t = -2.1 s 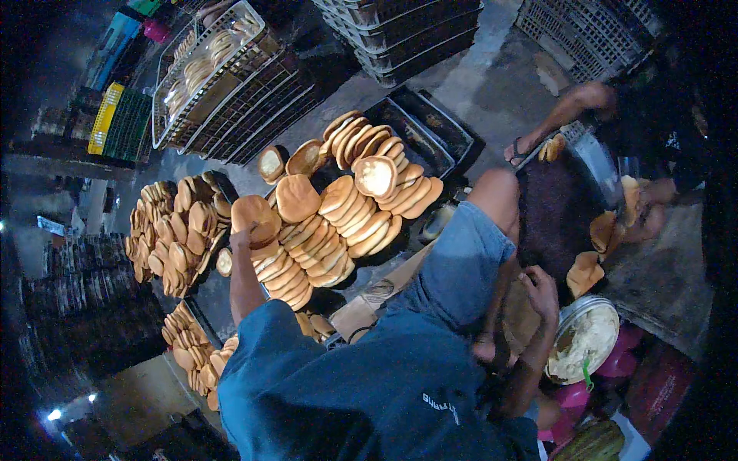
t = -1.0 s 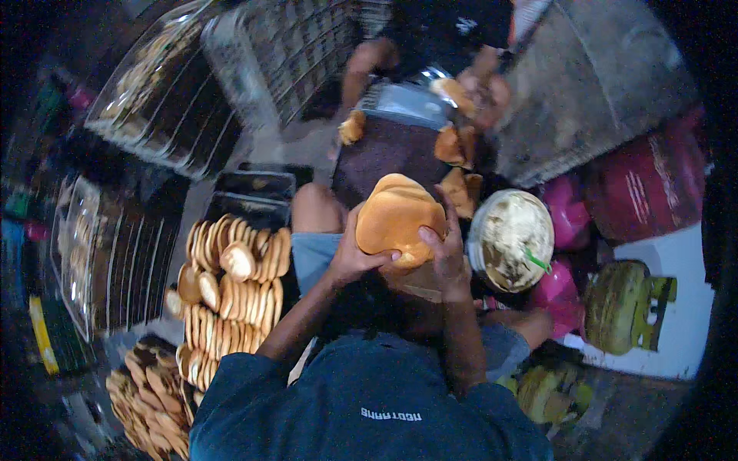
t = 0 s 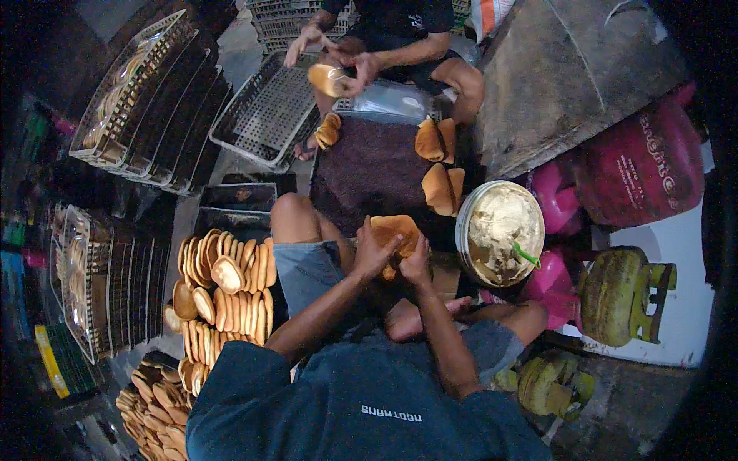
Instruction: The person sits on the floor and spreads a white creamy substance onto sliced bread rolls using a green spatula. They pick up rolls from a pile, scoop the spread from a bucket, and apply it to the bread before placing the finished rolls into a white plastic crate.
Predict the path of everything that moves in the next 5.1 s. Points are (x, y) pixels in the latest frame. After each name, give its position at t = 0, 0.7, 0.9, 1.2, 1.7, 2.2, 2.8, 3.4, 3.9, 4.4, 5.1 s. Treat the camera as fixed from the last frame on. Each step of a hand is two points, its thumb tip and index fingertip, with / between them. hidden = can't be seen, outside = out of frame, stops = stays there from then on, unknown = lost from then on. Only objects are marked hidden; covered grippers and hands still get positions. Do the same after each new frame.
small stack of flat buns: (393, 237) (392, 241) (394, 239) (402, 237) (395, 239) (403, 239) (400, 239) (400, 240) (388, 241) (387, 241) (374, 244)
stack of flat buns: (236, 311) (236, 311) (236, 311) (236, 311) (236, 311) (236, 311) (236, 311) (227, 308) (222, 308) (221, 307) (200, 242)
pale-faced sliced bun: (227, 274) (223, 274) (231, 274) (219, 280) (189, 313) (191, 302) (219, 306) hidden hidden hidden hidden
left hand: (399, 239)/(365, 217) (248, 263)/(219, 271) (255, 276)/(237, 281) (228, 287)/(228, 287) (199, 317)/(199, 320) (204, 311)/(193, 323) (223, 305)/(206, 319) (258, 309)/(226, 286) (255, 312)/(223, 290) (234, 299)/(203, 288) (208, 264)/(151, 231)
right hand: (398, 255)/(415, 228) (389, 247)/(411, 219) (393, 246)/(414, 219) (397, 245)/(418, 216) (396, 245)/(415, 219) (404, 244)/(421, 220) (403, 249)/(423, 224) (407, 252)/(427, 229) (392, 257)/(417, 227) (384, 267)/(416, 237) (398, 258)/(402, 236)

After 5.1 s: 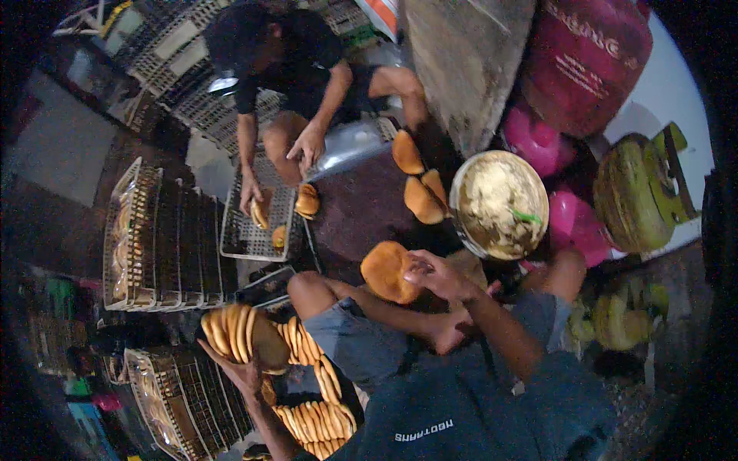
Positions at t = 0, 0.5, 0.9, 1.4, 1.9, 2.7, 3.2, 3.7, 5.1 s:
stack of flat buns: (243, 337) (454, 259) (444, 280) (444, 281) (443, 282) (437, 293) (439, 297) hidden (436, 304)
stack of flat buns: (327, 379) (327, 379) (327, 379) (327, 379) (327, 379) (327, 373) (287, 371) (374, 309) (358, 303)
left hand: (260, 352)/(202, 344) (429, 307)/(449, 292) (435, 324)/(429, 288) (439, 301)/(414, 276) (406, 312)/(385, 288) (340, 379)/(322, 372) (290, 371)/(274, 358) (359, 324)/(354, 300) (286, 361)/(265, 375)
right hand: (408, 277)/(406, 256) (492, 239)/(471, 230) (473, 253)/(469, 250) (449, 282)/(473, 247) (442, 277)/(460, 234) (397, 281)/(417, 227) (400, 280)/(418, 230) (406, 281)/(395, 266) (400, 266)/(400, 223)

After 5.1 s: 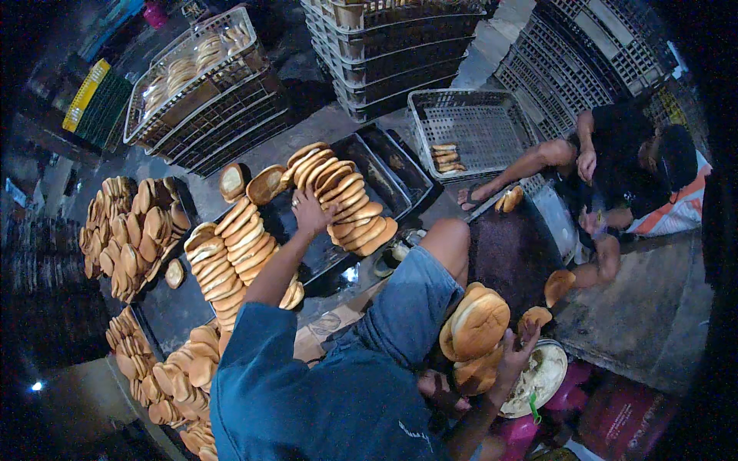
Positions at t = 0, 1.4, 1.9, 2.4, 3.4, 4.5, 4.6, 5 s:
stack of large flat buns: (319, 174) (315, 142) (544, 367) (507, 372) (499, 354) (501, 374) stops
sliced golden bun: hidden (349, 183) (349, 183) (349, 183) (302, 154) (333, 177) (329, 179) (338, 184)
left hand: (336, 205)/(306, 184) (323, 169)/(273, 139) (481, 399)/(531, 387) (453, 412)/(484, 388) (322, 186)/(306, 181) (327, 180)/(317, 172) (331, 190)/(323, 182) (344, 202)/(335, 184)
right hand: (506, 331)/(538, 320) (512, 354)/(538, 341) (547, 403)/(544, 371) (527, 394)/(535, 372) (510, 383)/(539, 366) (512, 381)/(537, 362) (508, 385)/(534, 367) (508, 372)/(536, 356)

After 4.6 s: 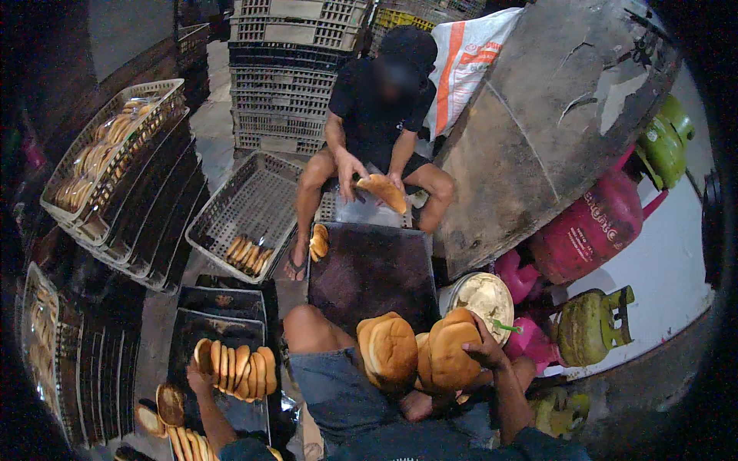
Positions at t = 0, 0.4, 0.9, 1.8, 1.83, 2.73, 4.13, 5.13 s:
stack of large flat buns: (453, 349) (452, 352) (446, 353) (439, 352) (438, 352) (448, 349) (460, 333) (460, 333)
stack of flat buns: (244, 371) (243, 370) (241, 371) (228, 365) (229, 366) (429, 343) (410, 366) (417, 360)
flat golden bun: (171, 405) (171, 405) (171, 405) (171, 405) (171, 405) (171, 405) (171, 405) (352, 290)
left hand: (212, 364)/(201, 363) (229, 366)/(210, 358) (269, 376)/(226, 350) (228, 351)/(204, 342) (227, 351)/(204, 343) (379, 379)/(401, 371) (252, 380)/(228, 371) (353, 338)/(329, 313)
right hand: (468, 351)/(472, 318) (458, 345)/(464, 311) (461, 350)/(468, 318) (447, 348)/(459, 315) (445, 348)/(458, 314) (456, 349)/(465, 315) (413, 385)/(411, 331) (503, 336)/(464, 299)

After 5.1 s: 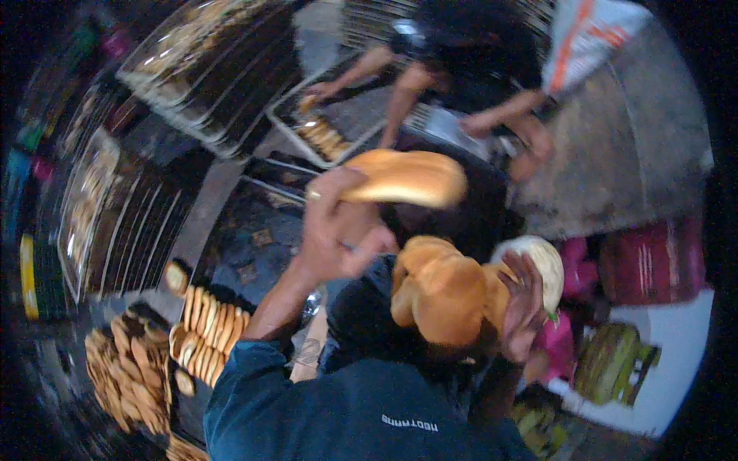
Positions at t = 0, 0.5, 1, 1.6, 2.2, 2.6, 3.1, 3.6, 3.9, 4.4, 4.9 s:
green spatula: (551, 316) (551, 316) (551, 316) (551, 316) (551, 295) (511, 277) (543, 275) (524, 257) (533, 245) (557, 268) (555, 274)
flat golden bun: (401, 179) (545, 322) (494, 305) (483, 334) (476, 330) stops
sliced golden bun: hidden hidden (442, 285) (452, 285) (540, 275) (539, 231) (521, 236) (507, 236) (528, 222) (489, 159) (479, 196)
left hand: (387, 235)/(370, 198) (476, 337)/(492, 285) (438, 344)/(472, 265) (438, 328)/(475, 256) (524, 305)/(528, 199) (545, 193)/(543, 211) (511, 181)/(528, 217) (515, 200)/(511, 220) (518, 208)/(520, 214) (482, 157)/(479, 157) (470, 198)/(465, 187)
right hand: (541, 311)/(520, 249) (553, 347)/(567, 309) (486, 282)/(509, 250) (476, 309)/(498, 273) (543, 314)/(542, 314) (500, 294)/(506, 286) (531, 294)/(533, 284) (535, 276)/(537, 256) (536, 266)/(544, 243) (552, 287)/(561, 270) (553, 292)/(558, 278)

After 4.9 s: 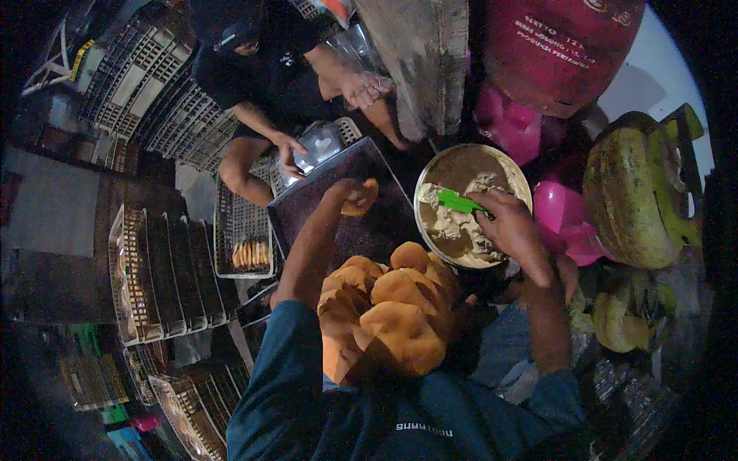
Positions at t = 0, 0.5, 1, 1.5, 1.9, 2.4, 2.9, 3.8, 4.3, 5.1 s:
green spatula: (457, 202) (469, 201) (454, 234) (442, 205) (404, 228) (418, 208) (391, 222) (447, 195) (466, 209) (459, 211)
sliced golden bun: (359, 196) (243, 179) (243, 179) (243, 179) (243, 179) (243, 179) hidden hidden hidden hidden
sliced golden bun: (345, 340) (345, 340) (338, 329) (324, 322) (378, 230) (368, 228) (359, 221) (346, 212) (370, 179) (370, 179)
left hand: (367, 195)/(357, 190) (340, 280)/(315, 243) (378, 377)/(346, 325) (327, 372)/(321, 280) (322, 229)/(364, 203) (322, 203)/(385, 201) (351, 207)/(369, 202) (358, 214)/(358, 214) (347, 280)/(317, 233) (334, 359)/(311, 292)
right hand: (480, 214)/(473, 194) (483, 221)/(482, 212) (467, 244)/(472, 239) (454, 217)/(461, 218) (414, 241)/(422, 244) (432, 219)/(423, 202) (423, 227)/(409, 207) (468, 209)/(466, 193) (486, 223)/(483, 217) (465, 225)/(474, 227)

